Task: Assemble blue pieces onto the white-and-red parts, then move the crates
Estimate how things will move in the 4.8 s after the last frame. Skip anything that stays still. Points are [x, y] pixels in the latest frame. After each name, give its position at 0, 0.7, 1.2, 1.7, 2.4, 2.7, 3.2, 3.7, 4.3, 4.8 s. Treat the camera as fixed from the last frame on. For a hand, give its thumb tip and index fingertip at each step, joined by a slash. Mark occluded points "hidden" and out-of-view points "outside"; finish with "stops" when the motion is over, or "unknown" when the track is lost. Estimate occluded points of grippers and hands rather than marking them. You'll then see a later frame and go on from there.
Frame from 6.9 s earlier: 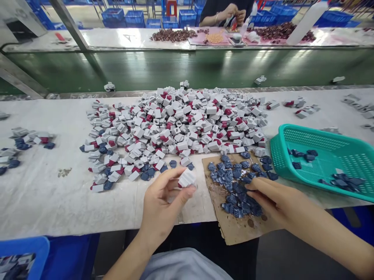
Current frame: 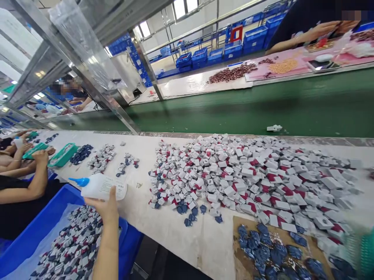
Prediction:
white-and-red plastic part: [274, 128] [274, 128] [280, 122] hidden [204, 252] [204, 254] [208, 276] outside [219, 274] outside
left hand: [116, 188]/[89, 194] [255, 119]/[251, 115] [256, 130]/[254, 127] [229, 222]/[225, 209] [214, 254]/[209, 242] [218, 261]/[212, 248] outside/[218, 268] outside/[220, 279] outside/[224, 273] outside/[244, 278]

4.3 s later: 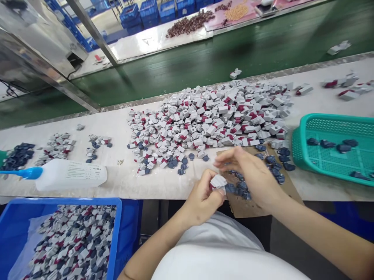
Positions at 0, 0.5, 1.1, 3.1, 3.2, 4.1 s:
white-and-red plastic part: [219, 182] [223, 190] hidden hidden hidden hidden
white-and-red plastic part: [236, 74] [236, 74] [236, 74] [182, 59] [174, 60] [196, 164]
left hand: [225, 191]/[220, 187] [224, 188]/[234, 183] [209, 169]/[217, 177] [186, 66]/[185, 67] [182, 68]/[180, 68] [203, 167]/[198, 161]
right hand: [235, 147]/[220, 162] [232, 155]/[205, 184] [236, 154]/[207, 170] [279, 169]/[273, 159] [271, 173]/[263, 166] unknown

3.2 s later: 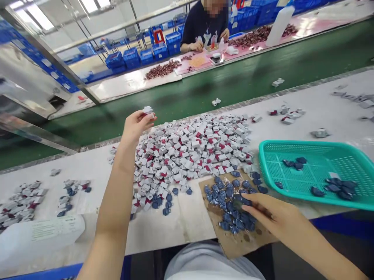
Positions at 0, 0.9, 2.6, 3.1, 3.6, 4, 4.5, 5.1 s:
white-and-red plastic part: [148, 111] [178, 205] hidden hidden hidden hidden hidden hidden
white-and-red plastic part: [216, 102] [216, 102] [216, 102] [168, 113] [156, 116] [157, 189] [180, 213] [201, 217]
left hand: [156, 116]/[155, 115] [184, 212]/[181, 202] unknown

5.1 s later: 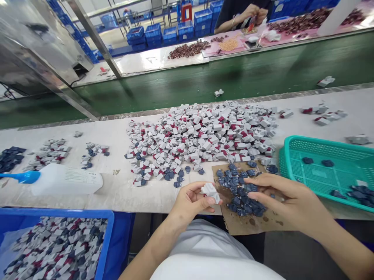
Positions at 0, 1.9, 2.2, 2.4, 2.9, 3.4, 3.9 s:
white-and-red plastic part: [219, 93] [219, 93] [219, 93] [219, 93] [188, 76] [180, 147] [211, 186]
small blue plastic piece: hidden [308, 159] [311, 160] [301, 166] [277, 179] [250, 194] hidden
right hand: [248, 194]/[241, 185] [312, 162]/[310, 157] [306, 165]/[305, 161] unknown

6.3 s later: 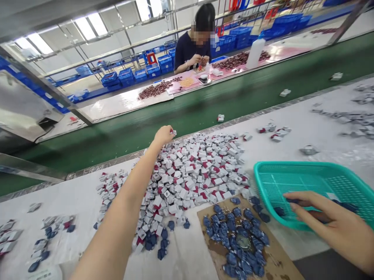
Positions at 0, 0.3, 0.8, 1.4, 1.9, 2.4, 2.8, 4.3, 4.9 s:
white-and-red plastic part: [174, 133] [148, 153] [178, 263] [188, 267] [184, 263] [194, 255] [210, 258] hidden hidden
small blue plastic piece: [292, 199] [273, 226] [250, 233] hidden hidden hidden [232, 247] hidden hidden
left hand: [175, 135]/[173, 132] [152, 144]/[150, 139] [185, 260]/[180, 246] [194, 263]/[185, 246] [190, 260]/[181, 240] [203, 267]/[193, 243] outside/[207, 265] [161, 272]/[186, 265] outside
right hand: [289, 206]/[287, 200] [286, 242]/[273, 228] [250, 251]/[251, 243] [244, 240]/[242, 236] [245, 242]/[245, 242] [246, 248]/[250, 249] [231, 277]/[234, 267] unknown

